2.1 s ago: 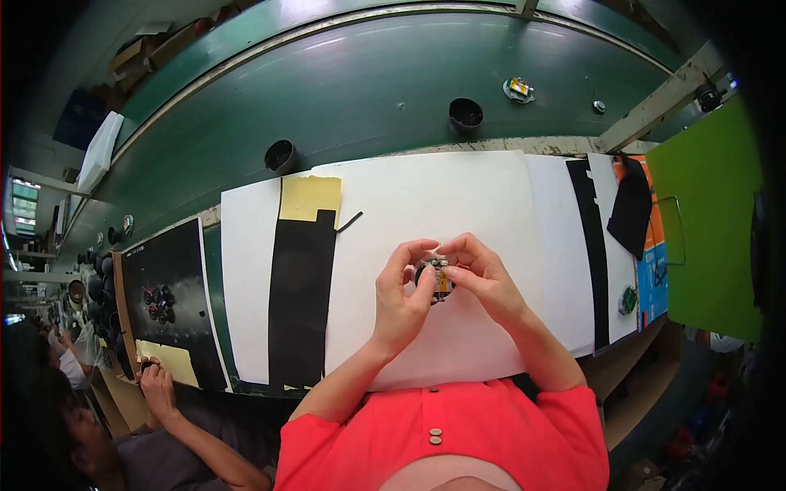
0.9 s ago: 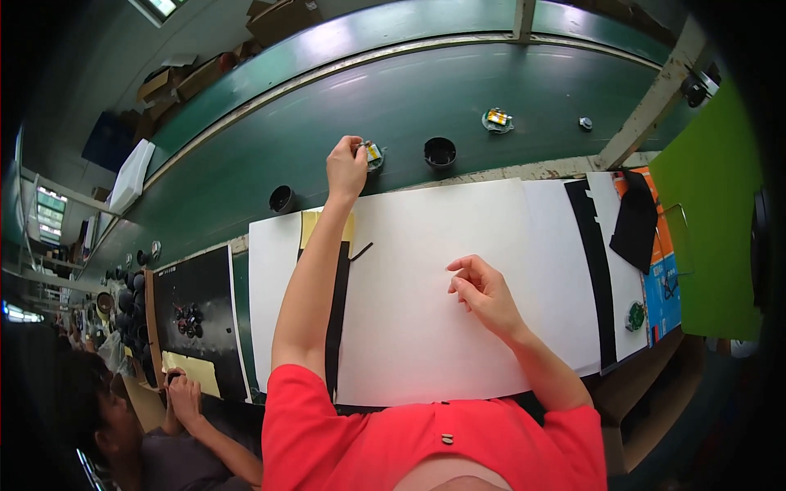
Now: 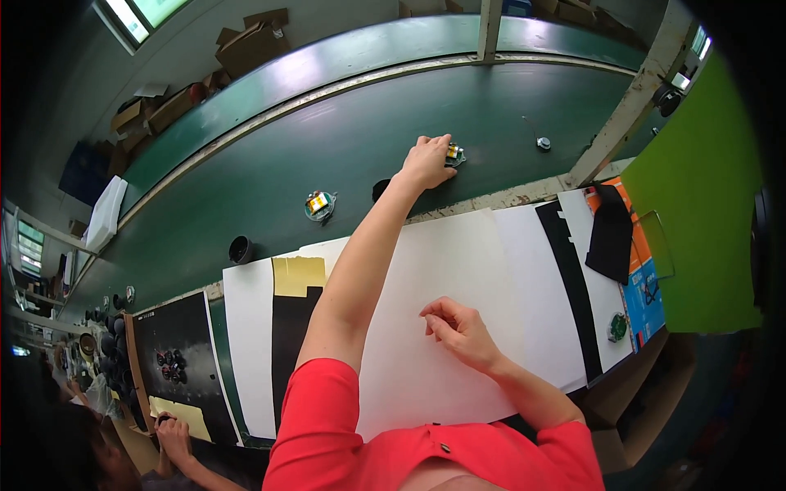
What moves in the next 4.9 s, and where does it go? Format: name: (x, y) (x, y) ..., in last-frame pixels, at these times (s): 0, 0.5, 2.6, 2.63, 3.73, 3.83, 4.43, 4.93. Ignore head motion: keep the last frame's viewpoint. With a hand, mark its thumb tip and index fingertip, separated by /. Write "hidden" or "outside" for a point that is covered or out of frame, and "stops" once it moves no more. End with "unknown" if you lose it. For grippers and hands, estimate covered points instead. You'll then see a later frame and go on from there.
round green circuit board with yellow battery: (453, 155) (457, 272) (411, 311) (411, 311) (424, 313) stops
left hand: (453, 176)/(448, 137) (458, 279)/(440, 235) (419, 315)/(425, 310) (419, 315)/(425, 310) (428, 323)/(425, 297) stops
right hand: (430, 319)/(423, 317) (481, 275)/(479, 267) (431, 319)/(430, 320) (431, 318)/(430, 320) (441, 309)/(441, 311) (440, 309)/(442, 307) (439, 316)/(433, 298) (441, 312)/(435, 300)

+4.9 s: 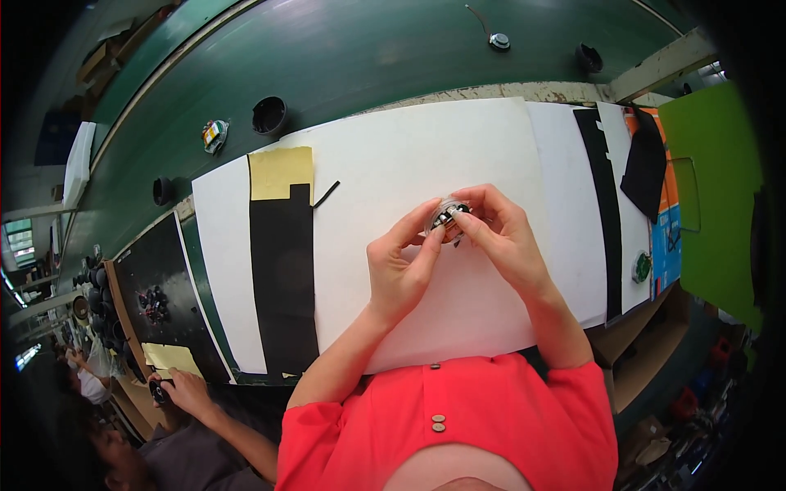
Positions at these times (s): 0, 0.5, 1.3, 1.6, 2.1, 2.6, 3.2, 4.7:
round green circuit board with yellow battery: (450, 220) (445, 247) (437, 257) (446, 257) (440, 263) (437, 265) (436, 273) (437, 285)
left hand: (438, 236)/(436, 200) (443, 237)/(444, 202) (440, 234)/(444, 214) (442, 236)/(448, 219) (446, 237)/(447, 222) (445, 237)/(450, 223) stops
right hand: (461, 219)/(453, 202) (469, 220)/(463, 207) (458, 226)/(457, 215) (463, 225)/(462, 217) (461, 227)/(460, 218) (464, 230)/(458, 217) (462, 238)/(450, 225) (462, 240)/(452, 220)

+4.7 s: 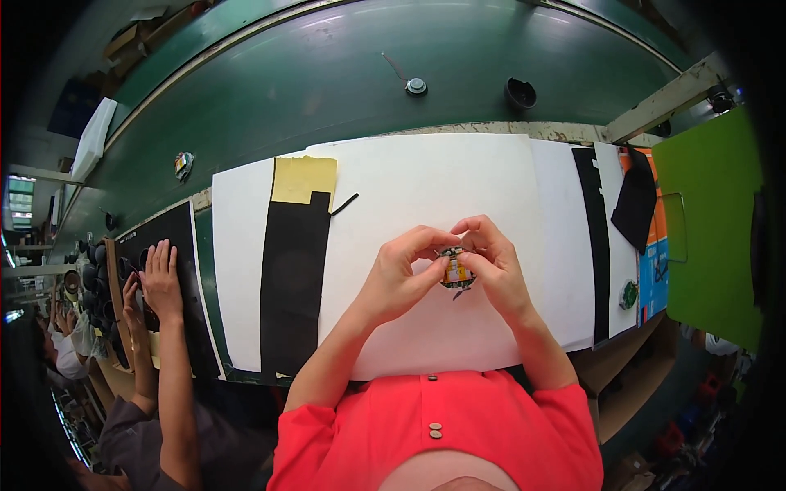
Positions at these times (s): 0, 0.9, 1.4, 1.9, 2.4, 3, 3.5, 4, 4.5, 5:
round green circuit board with yellow battery: (454, 269) (314, 121) (214, 140) stops
small black foam pad: hidden hidden hidden hidden (295, 191) (347, 92) (291, 111) stops
left hand: (445, 261)/(457, 243) (303, 116)/(309, 104) (316, 174)/(315, 171) (314, 194)/(310, 192) (304, 185)/(303, 185) (346, 96)/(344, 98) (338, 96)/(334, 95) (395, 128)/(397, 117) (410, 188)/(410, 183) (317, 195)/(315, 191)
right hand: (465, 256)/(457, 237) (448, 238)/(447, 208) (451, 232)/(445, 212) (450, 231)/(444, 212) (450, 229)/(443, 212) (450, 232)/(441, 215) (450, 232)/(443, 214) (458, 212)/(451, 198) (492, 186)/(487, 176) (487, 189)/(482, 180)

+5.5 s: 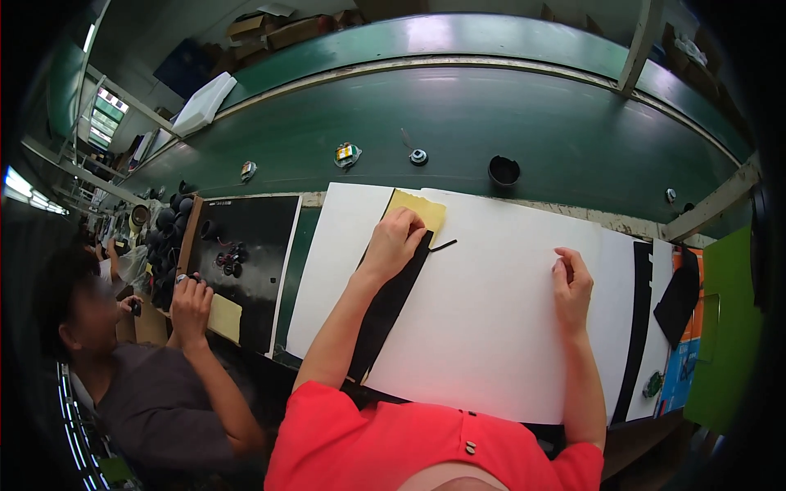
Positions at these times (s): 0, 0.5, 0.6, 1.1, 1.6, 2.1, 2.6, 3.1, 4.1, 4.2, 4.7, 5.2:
small black foam pad: (427, 232) (452, 217) (498, 224) (619, 201) (658, 185) (653, 187) hidden hidden hidden hidden hidden hidden
left hand: (421, 232)/(418, 229) (440, 216)/(437, 217) (477, 221)/(474, 222) (607, 197)/(602, 198) (651, 181)/(647, 178) (646, 179)/(642, 176) (651, 191)/(657, 174) (654, 201)/(660, 188) (562, 262)/(567, 251) (550, 265)/(556, 252) (550, 269)/(556, 258) (552, 279)/(558, 271)
right hand: (561, 263)/(557, 253) (560, 262)/(558, 252) (558, 262)/(555, 253) (549, 263)/(547, 253) (545, 262)/(544, 254) (546, 264)/(543, 256) (546, 265)/(540, 255) (527, 272)/(531, 272) (573, 224)/(565, 219) (573, 223)/(567, 220) (584, 224)/(577, 222) (580, 235)/(574, 235)

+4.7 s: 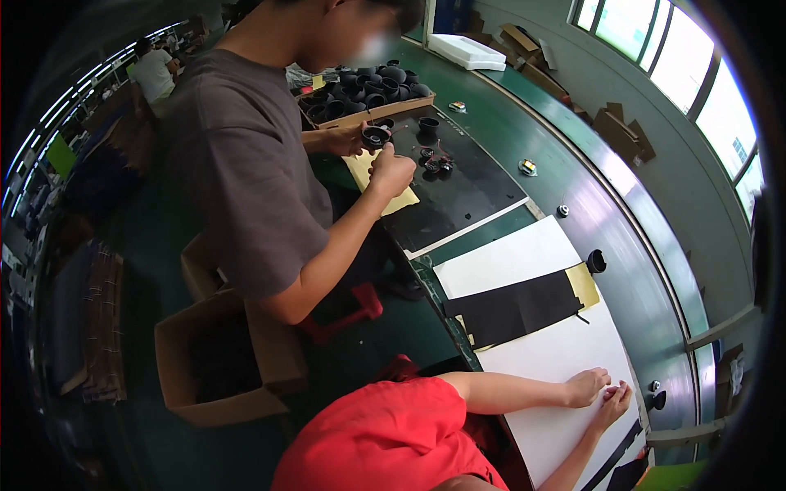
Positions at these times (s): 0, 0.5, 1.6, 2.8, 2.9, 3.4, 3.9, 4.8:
left hand: (597, 391)/(604, 389) (594, 398)/(599, 397) (592, 390)/(588, 389) (589, 388)/(587, 388) (589, 386)/(586, 387) (587, 385)/(587, 385) (587, 379)/(586, 380) (597, 382)/(595, 380)
right hand: (624, 387)/(621, 383) (620, 391)/(615, 389) (610, 384)/(610, 378) (613, 377)/(610, 374) (613, 376)/(609, 374) (609, 370)/(607, 369) (609, 368)/(607, 367) (613, 386)/(610, 383)

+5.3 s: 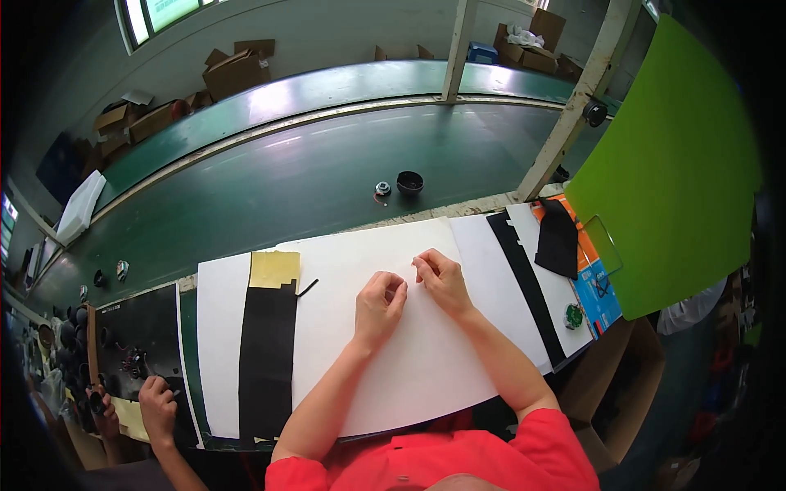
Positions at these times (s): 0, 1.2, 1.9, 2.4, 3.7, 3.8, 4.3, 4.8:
left hand: (404, 287)/(402, 288) (395, 274)/(396, 273) (393, 291)/(400, 283) (401, 315)/(410, 300) (401, 288)/(408, 279) (392, 289)/(397, 272) (389, 293)/(395, 274) (391, 293)/(400, 285)
right hand: (417, 260)/(417, 266) (480, 392)/(473, 408) (462, 388)/(459, 388) (461, 404)/(460, 403) (467, 376)/(462, 380) (444, 304)/(434, 306) (412, 266)/(404, 262) (490, 174)/(497, 159)

